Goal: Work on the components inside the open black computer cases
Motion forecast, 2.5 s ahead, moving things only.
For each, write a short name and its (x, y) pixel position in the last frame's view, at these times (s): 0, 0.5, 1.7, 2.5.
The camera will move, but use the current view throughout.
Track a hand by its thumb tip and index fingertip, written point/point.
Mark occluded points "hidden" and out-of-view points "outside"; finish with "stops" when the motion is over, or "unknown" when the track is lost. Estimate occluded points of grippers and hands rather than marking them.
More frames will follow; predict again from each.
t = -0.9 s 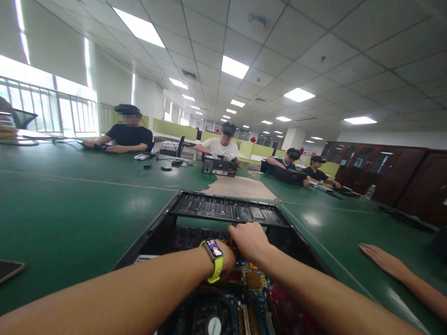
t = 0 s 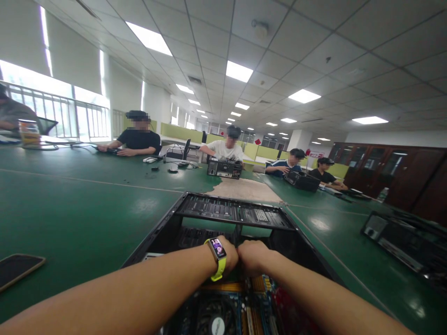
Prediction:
open black computer case: (231, 273) (231, 273) (227, 228) (234, 181)
left hand: (217, 280)/(231, 267) (216, 281)/(232, 268) (192, 233)/(199, 217) (157, 242)/(150, 249)
right hand: (246, 285)/(241, 264) (248, 287)/(241, 265) (253, 238)/(249, 227) (270, 253)/(271, 250)

